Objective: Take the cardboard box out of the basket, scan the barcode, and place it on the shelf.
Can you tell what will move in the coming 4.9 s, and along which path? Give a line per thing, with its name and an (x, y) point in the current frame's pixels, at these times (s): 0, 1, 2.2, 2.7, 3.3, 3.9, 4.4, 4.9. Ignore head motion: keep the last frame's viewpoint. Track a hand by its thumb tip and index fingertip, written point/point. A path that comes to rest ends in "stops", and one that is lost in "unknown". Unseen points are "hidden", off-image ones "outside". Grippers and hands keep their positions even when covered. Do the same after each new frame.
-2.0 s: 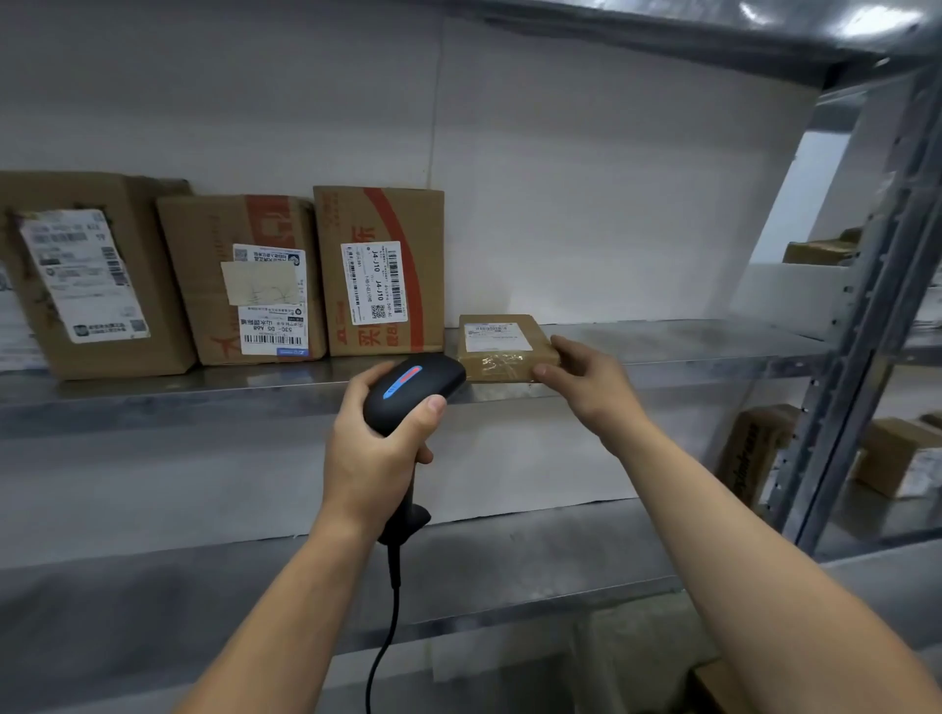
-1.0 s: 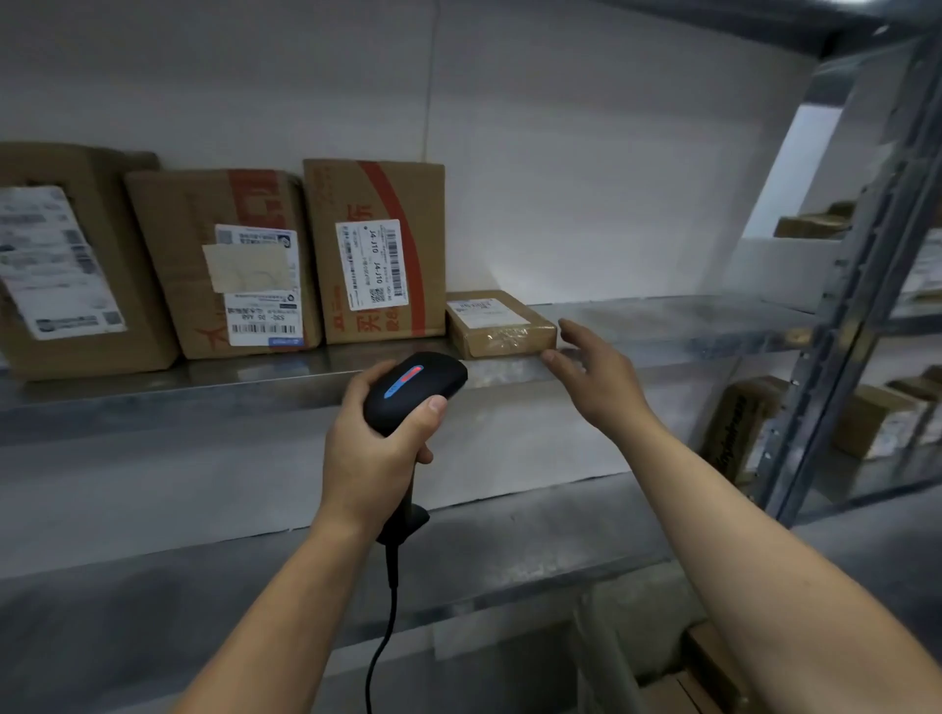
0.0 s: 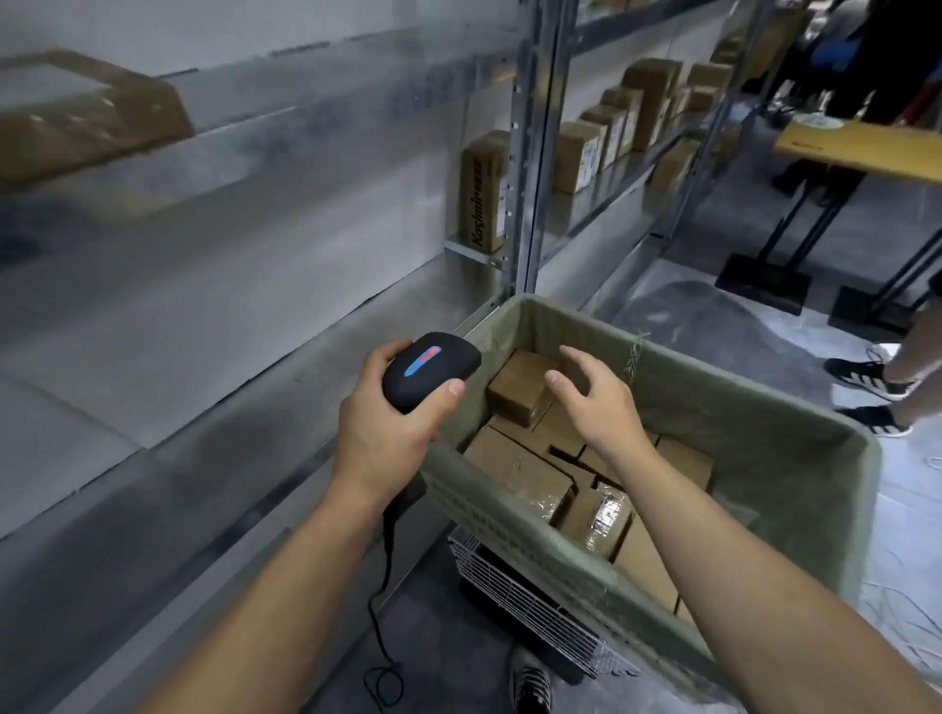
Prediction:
black barcode scanner: (430, 369) (478, 328) (489, 342) (491, 338) (504, 335) (469, 334) (360, 454) (275, 560)
cardboard box with yellow-marked white label: (524, 386) (524, 386) (570, 409) (579, 422) (559, 404) (517, 355) (451, 373) (431, 391)
left hand: (462, 381)/(421, 343) (499, 336)/(476, 315) (500, 346)/(486, 332) (503, 341)/(489, 327) (523, 340)/(496, 319) (500, 349)/(456, 313) (401, 491)/(353, 407) (325, 614)/(277, 496)
right hand: (550, 372)/(562, 346) (521, 366)/(531, 361) (551, 390)/(575, 375) (567, 406)/(606, 397) (577, 403)/(599, 366) (557, 364)/(568, 310) (490, 388)/(467, 310) (460, 415)/(422, 333)

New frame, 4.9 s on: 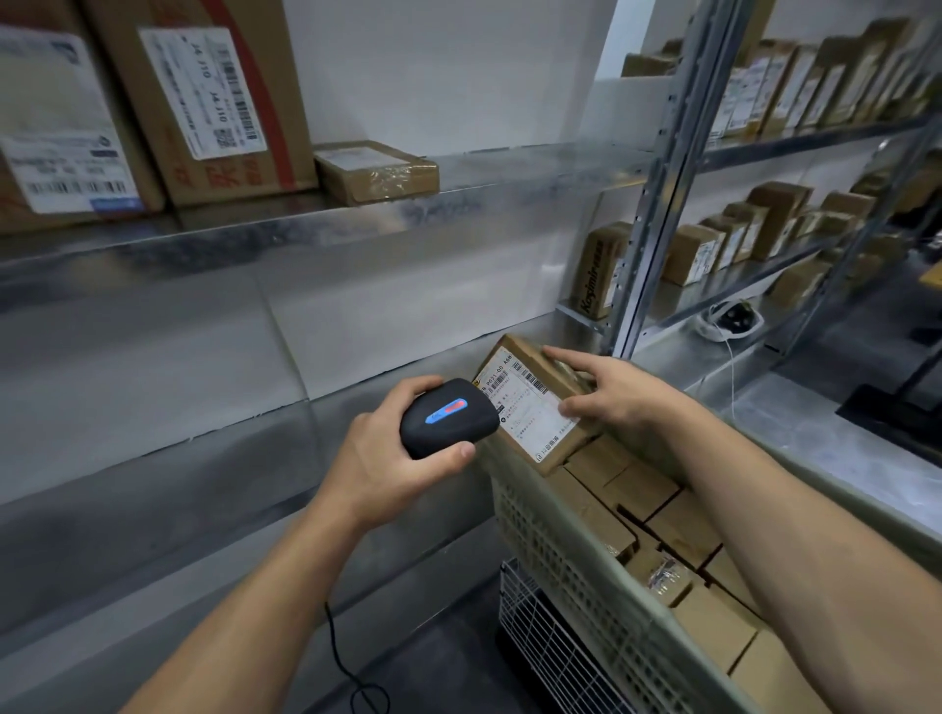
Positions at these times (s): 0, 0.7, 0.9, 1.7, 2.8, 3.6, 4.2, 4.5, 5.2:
black barcode scanner: (449, 418) (453, 384) (454, 364) (407, 213) (372, 113) (358, 110) (394, 108) (463, 159) (599, 353)
cardboard box with yellow-marked white label: (530, 402) (550, 366) (557, 343) (530, 147) (429, 111) (409, 120) (419, 121) stops
left hand: (472, 453)/(454, 388) (477, 416)/(452, 349) (477, 396)/(448, 330) (440, 228)/(392, 176) (407, 119)/(355, 87) (389, 122)/(342, 80) (429, 119)/(378, 80) (491, 176)/(454, 134) (620, 371)/(599, 333)
right hand: (559, 404)/(542, 341) (576, 390)/(591, 321) (582, 371)/(605, 308) (548, 180)/(591, 126) (467, 126)/(490, 66) (435, 133)/(444, 76) (478, 107)/(496, 76) (556, 153)/(561, 132) (687, 390)/(698, 372)

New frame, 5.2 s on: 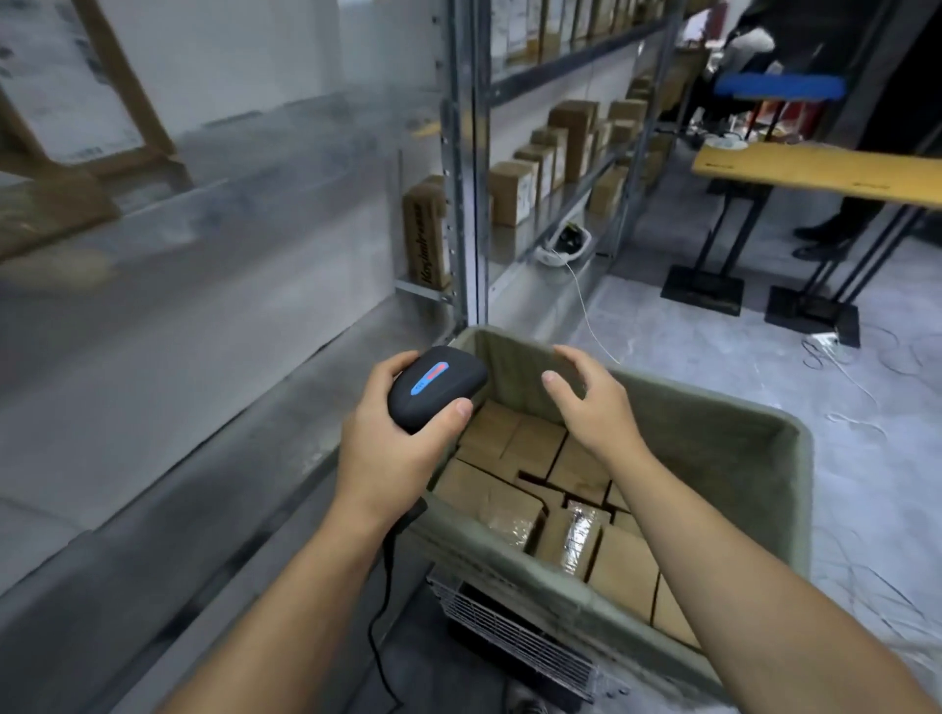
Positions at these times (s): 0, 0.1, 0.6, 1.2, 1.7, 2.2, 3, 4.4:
black barcode scanner: (436, 387) (459, 393) (476, 417) (426, 453) (423, 458) (433, 454) (460, 427) (408, 429)
flat cardboard box marked 7786: (489, 504) (489, 504) (489, 504) (489, 504) (496, 471) (503, 444) (546, 437) (471, 376)
left hand: (466, 406)/(429, 358) (487, 411)/(452, 365) (502, 425)/(470, 398) (447, 458)/(417, 438) (446, 460)/(415, 444) (456, 457)/(426, 442) (484, 431)/(452, 415) (444, 463)/(403, 388)
right hand: (547, 373)/(552, 344) (557, 392)/(563, 364) (525, 471)/(528, 447) (482, 537)/(479, 491) (495, 528)/(491, 468) (509, 477)/(495, 450) (580, 447)/(574, 416) (530, 361)/(502, 312)

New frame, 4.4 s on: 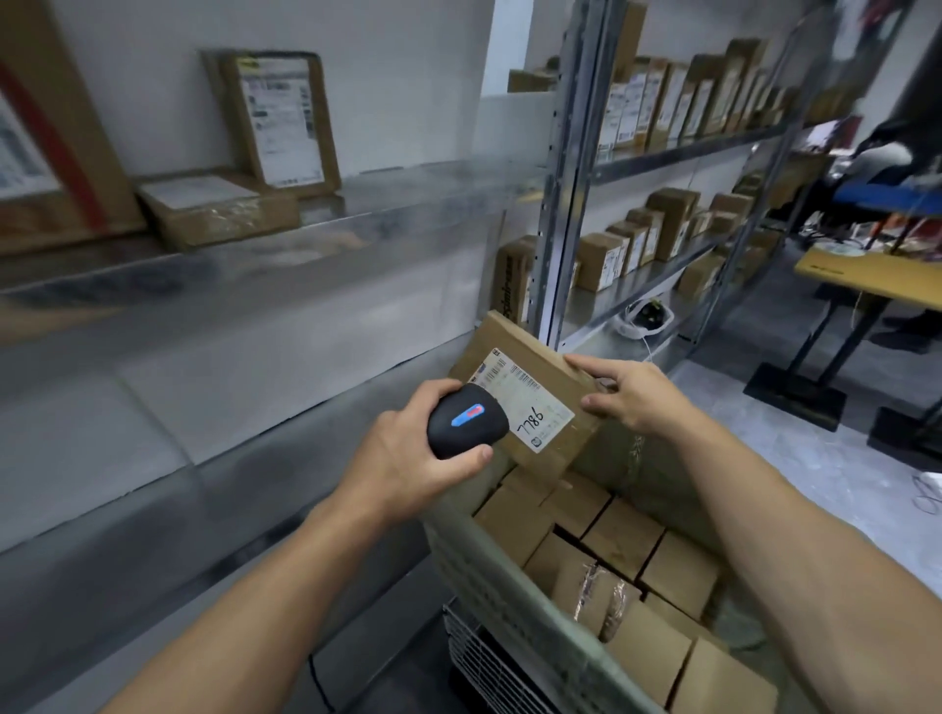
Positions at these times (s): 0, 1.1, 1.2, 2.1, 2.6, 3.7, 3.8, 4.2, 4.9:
black barcode scanner: (467, 421) (328, 287) (321, 263) (315, 164) (335, 175) (360, 200) (375, 216) (426, 302) (520, 418)
flat cardboard box marked 7786: (525, 397) (497, 240) (491, 221) (410, 175) stops
left hand: (489, 453)/(469, 390) (364, 308)/(318, 241) (356, 282)/(308, 219) (347, 173)/(296, 131) (363, 186)/(320, 144) (389, 209)/(347, 172) (403, 225)/(365, 188) (447, 318)/(422, 277) (540, 437)/(522, 400)
right hand: (581, 401)/(564, 354) (543, 292)/(569, 240) (536, 275)/(563, 226) (462, 166)/(464, 164) (453, 184)/(463, 155) (474, 191)/(491, 162) (489, 214)/(507, 186) (552, 328)/(570, 307) (611, 465)/(629, 449)

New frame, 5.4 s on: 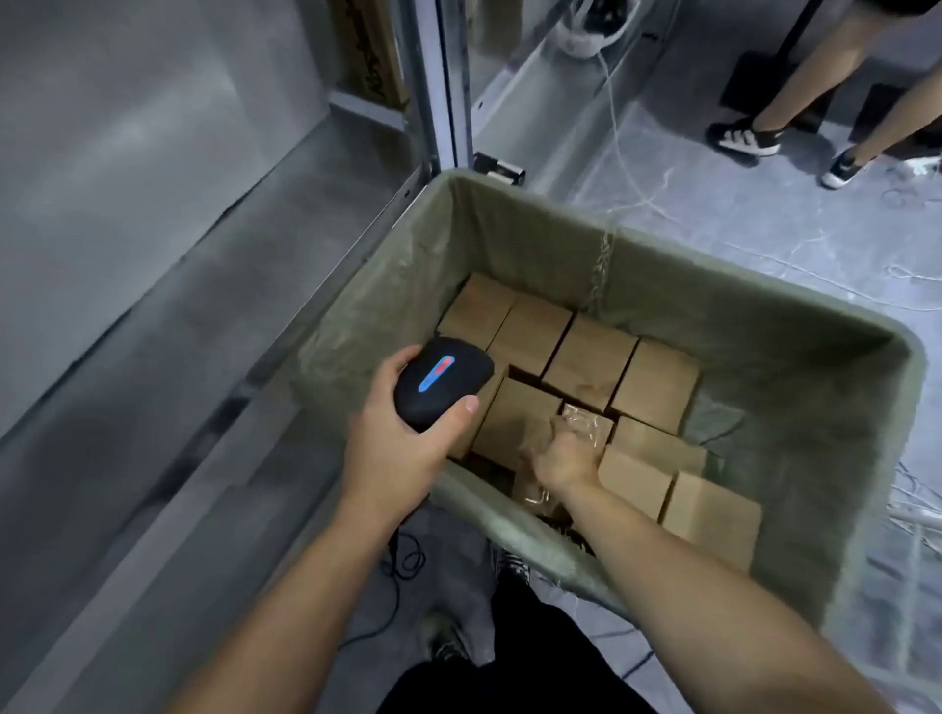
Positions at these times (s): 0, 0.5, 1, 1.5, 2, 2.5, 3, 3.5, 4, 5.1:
black barcode scanner: (442, 383) (424, 380) (423, 363) (424, 365) (407, 402) (253, 637) outside outside outside hidden
small cardboard box with dark tape stripe: (542, 464) (560, 418) (536, 408) (555, 410) (536, 394) (459, 456) (314, 584) (226, 633) outside hidden
left hand: (476, 401)/(433, 353) (456, 395)/(417, 355) (455, 372)/(412, 340) (457, 372)/(410, 336) (443, 422)/(392, 361) (306, 690)/(244, 573) outside outside outside unknown
right hand: (520, 442)/(551, 418) (520, 444)/(558, 396) (532, 427)/(538, 385) (547, 432)/(570, 384) (545, 415)/(571, 361) (508, 459)/(520, 369) (404, 504)/(364, 407) (322, 530)/(250, 434) outside/(23, 663) unknown

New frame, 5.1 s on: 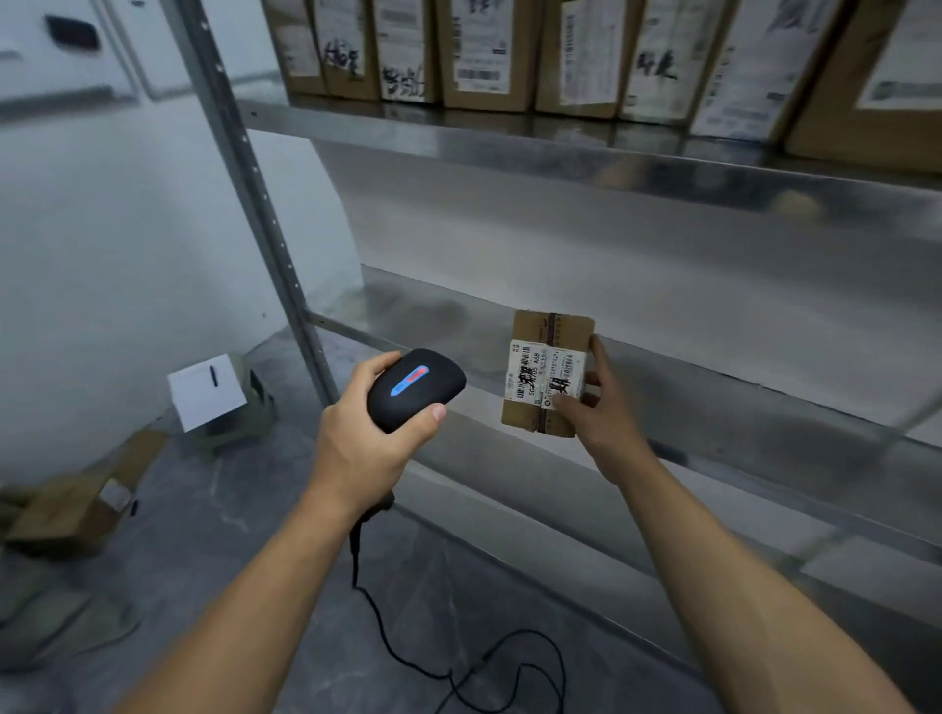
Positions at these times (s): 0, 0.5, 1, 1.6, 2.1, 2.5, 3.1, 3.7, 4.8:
black barcode scanner: (415, 389) (345, 304) (318, 262) (282, 237) (281, 240) (287, 243) (288, 234) (374, 250) (899, 554)
small cardboard box with dark tape stripe: (546, 372) (455, 291) (401, 260) (359, 250) (368, 250) (367, 248) (364, 251) (364, 251) hidden
left hand: (441, 413)/(413, 360) (366, 308)/(335, 284) (336, 261)/(307, 250) (292, 237)/(281, 230) (290, 248)/(281, 229) (295, 254)/(287, 232) (295, 242)/(291, 225) (383, 259)/(382, 236) (896, 602)/(941, 539)
right hand: (554, 395)/(579, 331) (459, 314)/(490, 260) (402, 285)/(426, 228) (365, 274)/(390, 228) (367, 275)/(397, 236) (367, 270)/(399, 237) (368, 270)/(401, 245) (444, 293)/(471, 282) outside

